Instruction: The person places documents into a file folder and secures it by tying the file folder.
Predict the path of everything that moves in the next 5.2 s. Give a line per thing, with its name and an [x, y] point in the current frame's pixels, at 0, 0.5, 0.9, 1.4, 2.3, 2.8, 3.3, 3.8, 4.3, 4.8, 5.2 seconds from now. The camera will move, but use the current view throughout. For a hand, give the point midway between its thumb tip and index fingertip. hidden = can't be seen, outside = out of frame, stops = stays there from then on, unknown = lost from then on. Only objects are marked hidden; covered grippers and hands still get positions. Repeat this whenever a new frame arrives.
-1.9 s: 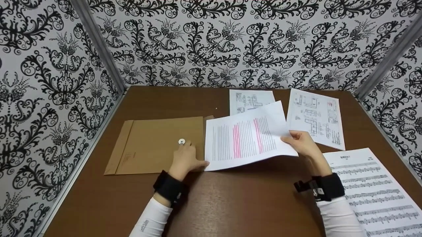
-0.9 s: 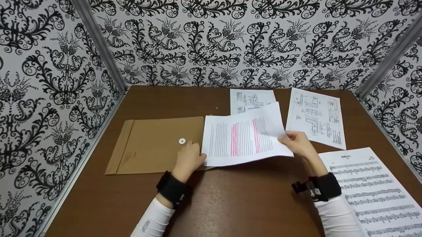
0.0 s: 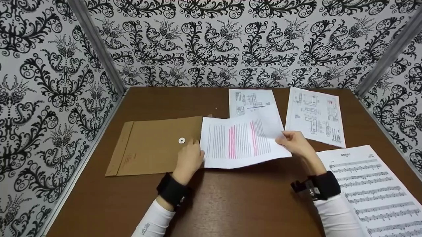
text document with pink highlights: [243, 140] [242, 143] [241, 143] [242, 138] [236, 131] [230, 134] [222, 137] [217, 139] stops
left hand: [200, 148] [201, 150] [201, 150] [200, 149] [201, 150] [201, 152] [203, 152] [204, 154] [205, 156] stops
right hand: [277, 141] [269, 141] [270, 142] [271, 138] [264, 133] [256, 135] [247, 137] [241, 139] [242, 138] [251, 142] [248, 141]

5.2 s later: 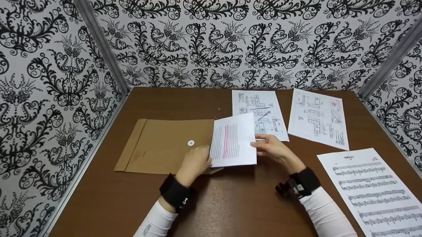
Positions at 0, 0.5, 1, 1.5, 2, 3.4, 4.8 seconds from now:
right hand: [251, 143] [246, 142] [240, 141] [237, 144] [237, 146] [234, 145] [233, 152]

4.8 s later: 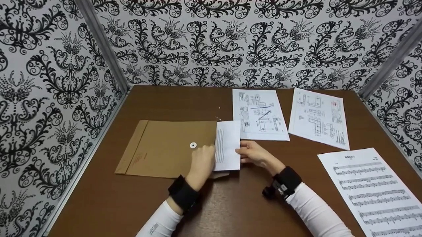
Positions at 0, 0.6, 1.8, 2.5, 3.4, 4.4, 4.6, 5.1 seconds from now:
right hand: [234, 151] [230, 150] [217, 152] [212, 149] [209, 151] [213, 149] [216, 146] [227, 140]

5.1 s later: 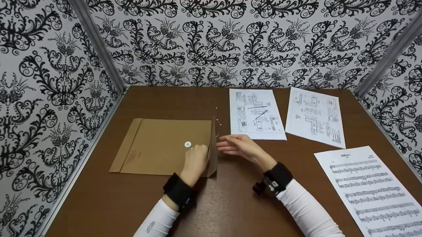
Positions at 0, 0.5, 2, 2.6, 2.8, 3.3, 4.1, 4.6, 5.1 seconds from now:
technical drawing sheets with blue lines: [256, 113] [256, 113] [256, 113] [257, 116] [257, 119] [258, 124] [260, 135] [262, 139] [261, 140]
left hand: [207, 155] [210, 157] [242, 159] [242, 160] [242, 159] [242, 159] [241, 160] [243, 161] [243, 163]
right hand: [224, 140] [234, 139] [267, 141] [269, 149] [270, 150] [273, 159] [276, 176] stops

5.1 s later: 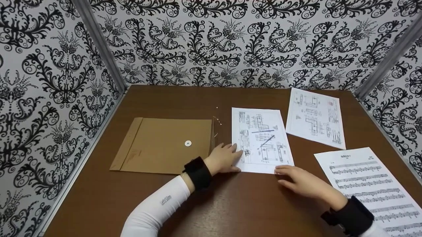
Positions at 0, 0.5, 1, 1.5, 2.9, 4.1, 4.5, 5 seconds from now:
technical drawing sheets with blue lines: [261, 140] [261, 143] [261, 147] [262, 150] [262, 150] [262, 143] [267, 139] [263, 141]
left hand: [243, 163] [242, 167] [242, 172] [242, 177] [242, 177] [241, 177] [241, 170] [232, 150]
right hand: [277, 179] [286, 159] [290, 150] [289, 148] [284, 153] [284, 151] [289, 148] [287, 147]

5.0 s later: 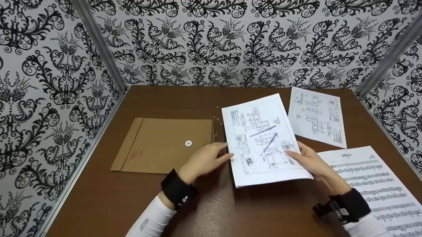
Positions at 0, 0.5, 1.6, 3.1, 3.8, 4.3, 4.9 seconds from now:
technical drawing sheets with blue lines: [264, 140] [258, 145] [242, 149] [233, 127] [230, 122] [240, 118] [246, 121]
left hand: [232, 150] [221, 138] [210, 130] [198, 123] [199, 124] [203, 122] [201, 125]
right hand: [287, 146] [281, 149] [266, 150] [273, 136] [258, 137] [266, 132] [276, 133]

